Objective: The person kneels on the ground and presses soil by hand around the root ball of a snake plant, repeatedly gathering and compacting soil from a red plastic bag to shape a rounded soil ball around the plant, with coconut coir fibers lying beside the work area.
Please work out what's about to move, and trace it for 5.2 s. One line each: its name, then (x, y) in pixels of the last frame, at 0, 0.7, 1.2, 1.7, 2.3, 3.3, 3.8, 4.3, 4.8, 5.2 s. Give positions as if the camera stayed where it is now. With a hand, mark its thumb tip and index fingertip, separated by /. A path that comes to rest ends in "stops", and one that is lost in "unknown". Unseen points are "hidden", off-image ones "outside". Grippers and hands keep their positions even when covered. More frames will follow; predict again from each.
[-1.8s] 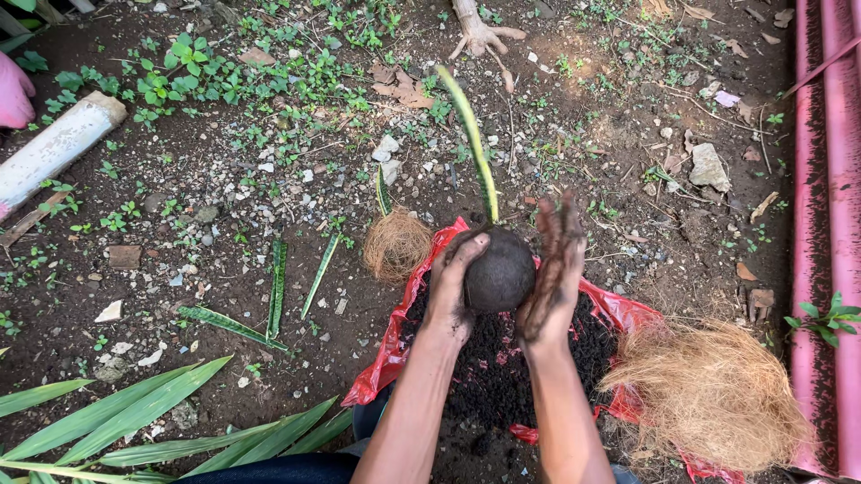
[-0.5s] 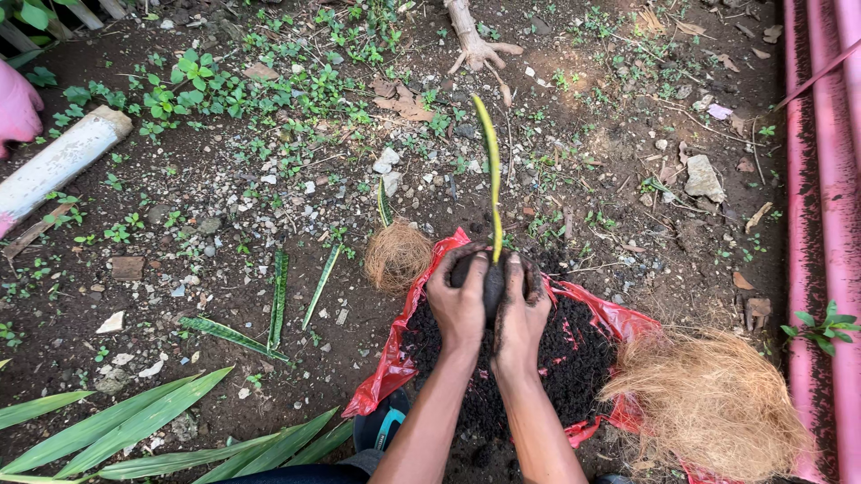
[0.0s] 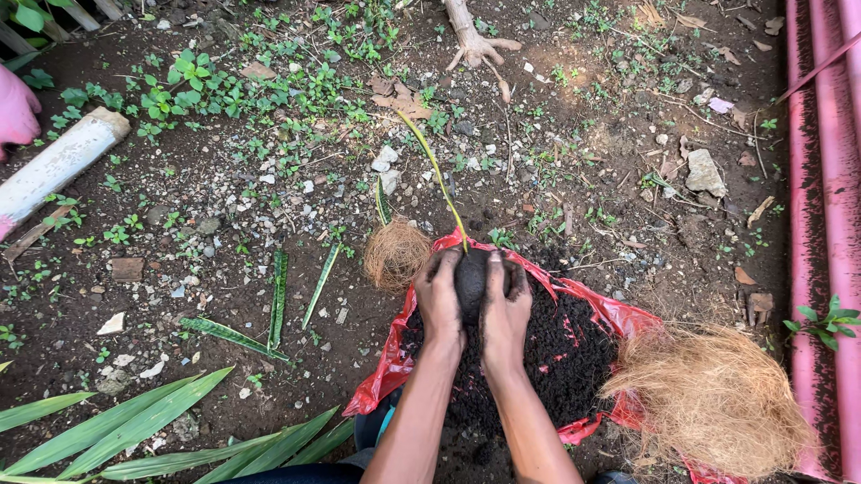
snake plant in dark soil ball: (474, 280) (463, 253) (446, 250) (440, 248) (429, 240) (439, 254) (443, 258) (458, 265) (471, 271) (469, 269)
handful of dark soil: hidden hidden hidden hidden hidden hidden (506, 333) (529, 305) (543, 293) (554, 277)
left hand: (451, 251)/(461, 248) (424, 230)/(448, 224) (408, 228)/(426, 223) (402, 226)/(420, 220) (387, 218)/(410, 212) (396, 233)/(422, 223) (398, 233)/(426, 223) (419, 233)/(444, 228) (438, 234)/(470, 232) (433, 234)/(466, 230)
right hand: (495, 259)/(488, 257) (498, 289)/(506, 275) (466, 272)/(463, 240) (472, 277)/(474, 263) (470, 255)/(475, 224) (475, 349)/(479, 312) (495, 327)/(499, 310) (539, 257)/(533, 279) (570, 253)/(563, 274) (581, 240)/(560, 255)

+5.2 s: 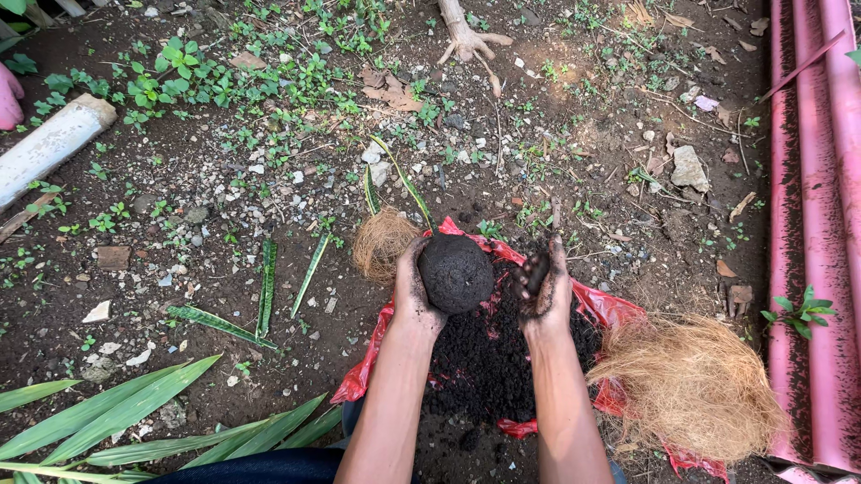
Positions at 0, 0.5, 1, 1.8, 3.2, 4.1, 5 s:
left hand: (420, 237)/(452, 233) (416, 238)/(446, 234) (411, 238)/(437, 235) (408, 238)/(433, 234) (407, 241)/(434, 233) (441, 241)/(444, 240) (436, 237)/(426, 235)
right hand: (562, 243)/(543, 257) (568, 239)/(543, 255) (566, 241)/(552, 268) (593, 233)/(558, 247) (561, 229)/(538, 207) (510, 249)/(479, 227) (508, 251)/(488, 215)

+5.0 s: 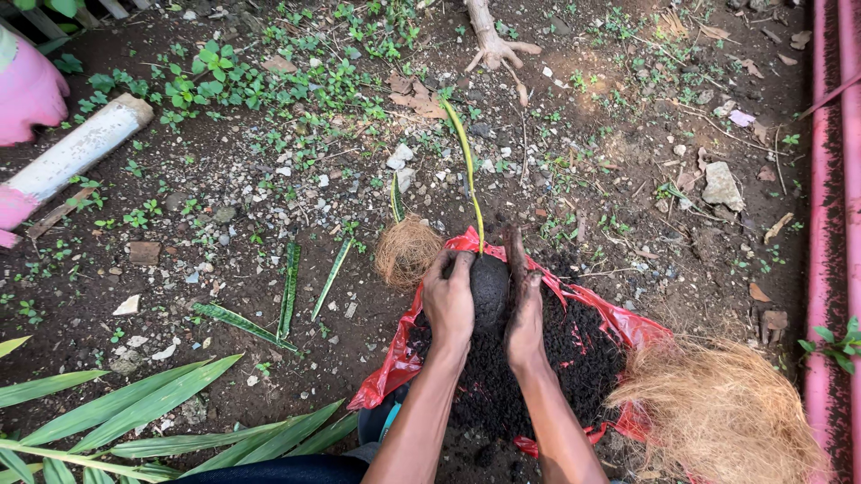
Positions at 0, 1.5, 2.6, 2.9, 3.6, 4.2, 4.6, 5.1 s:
snake plant in dark soil ball: (488, 289) (484, 298) (503, 314) (503, 317) (492, 314) (492, 299) stops
left hand: (464, 252)/(453, 249) (457, 261)/(475, 262) (495, 271)/(504, 275) (494, 272)/(508, 266) (475, 267)/(490, 274) (459, 260)/(491, 256) (459, 263)/(485, 260) (456, 258)/(483, 252)
right hand: (540, 273)/(520, 233) (549, 257)/(542, 218) (589, 264)/(544, 234) (572, 252)/(526, 236) (551, 252)/(538, 228) (574, 253)/(525, 232) (558, 261)/(543, 254) (572, 253)/(517, 242)

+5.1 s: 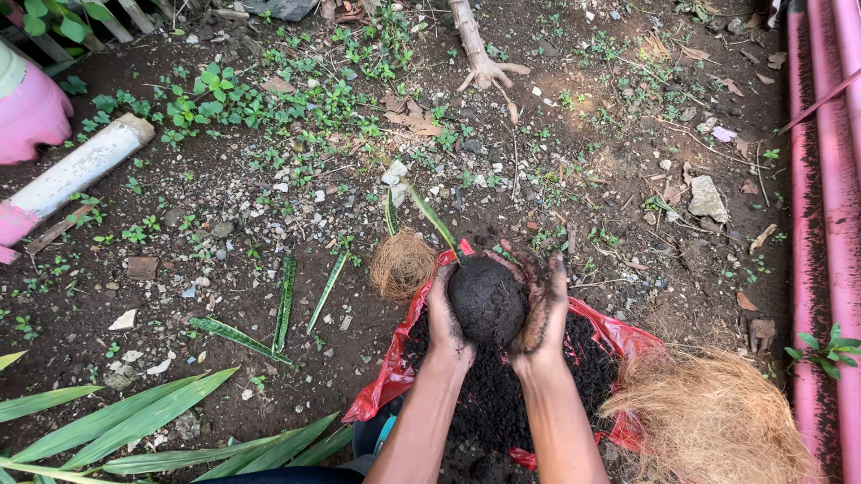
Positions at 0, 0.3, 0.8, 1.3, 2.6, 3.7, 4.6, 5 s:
snake plant in dark soil ball: (486, 300) (494, 307) (490, 304) (493, 308) (444, 296) (462, 299) (491, 298) (492, 299)
left hand: (447, 265)/(474, 259) (459, 272)/(479, 267) (452, 270)/(477, 265) (469, 272)/(476, 271) (418, 276)/(458, 260) (425, 265)/(453, 263) (454, 267)/(470, 259) (466, 269)/(481, 262)
right hand: (558, 258)/(506, 248) (563, 270)/(521, 259) (574, 265)/(522, 245) (558, 269)/(540, 257) (447, 290)/(441, 248) (548, 268)/(514, 231) (543, 272)/(527, 246) (533, 264)/(500, 262)

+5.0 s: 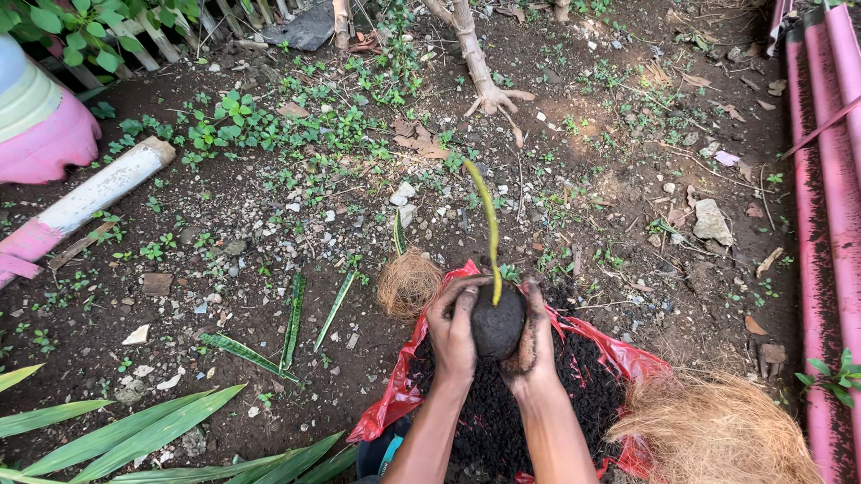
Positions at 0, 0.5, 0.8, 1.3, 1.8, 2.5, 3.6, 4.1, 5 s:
snake plant in dark soil ball: (496, 319) (489, 317) (505, 310) (470, 307) (481, 318) (499, 313) (481, 310) (490, 315) (488, 303)
left hand: (471, 289)/(486, 282) (440, 285)/(452, 272) (467, 279)/(483, 266) (421, 273)/(454, 272) (437, 293)/(472, 286) (492, 282)/(489, 282) (461, 280)/(475, 277) (471, 284)/(484, 281) (499, 294)/(483, 275)
right hand: (537, 284)/(505, 282) (533, 302)/(502, 290) (548, 306)/(510, 286) (528, 295)/(513, 281) (522, 309)/(521, 292) (545, 301)/(529, 280) (473, 324)/(483, 287) (493, 317)/(493, 293) (506, 309)/(514, 278)

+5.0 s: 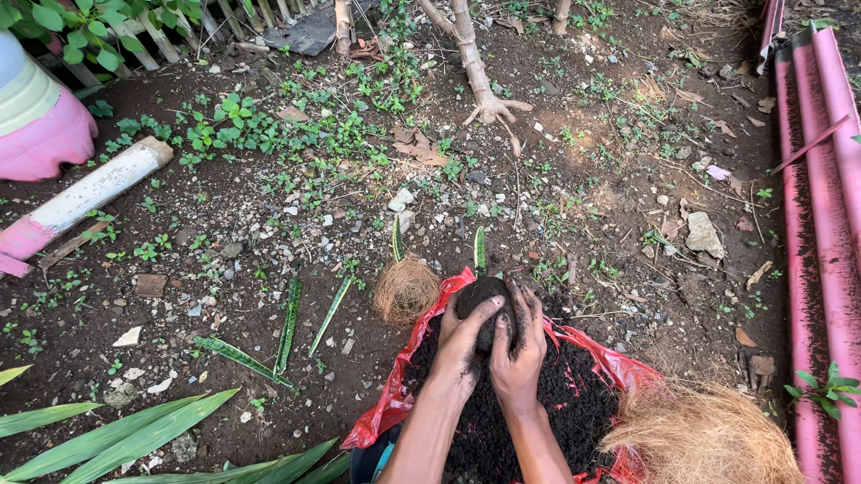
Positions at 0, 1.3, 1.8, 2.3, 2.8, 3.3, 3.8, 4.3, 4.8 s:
snake plant in dark soil ball: (486, 312) (487, 324) (487, 329) (487, 323) (480, 326) (479, 331) (503, 310) (497, 329) (488, 323)
left hand: (496, 303)/(481, 284) (470, 288)/(481, 286) (483, 300)/(488, 296) (468, 287)/(473, 275) (451, 280)/(481, 280) (408, 290)/(440, 272) (479, 285)/(490, 273) (472, 293)/(489, 290) (456, 285)/(490, 286)
right hand: (503, 318)/(512, 287) (514, 290)/(500, 293) (511, 307)/(509, 298) (508, 305)/(503, 290) (514, 298)/(506, 281) (505, 306)/(499, 298) (544, 300)/(531, 291) (525, 316)/(517, 298) (492, 339)/(501, 293)

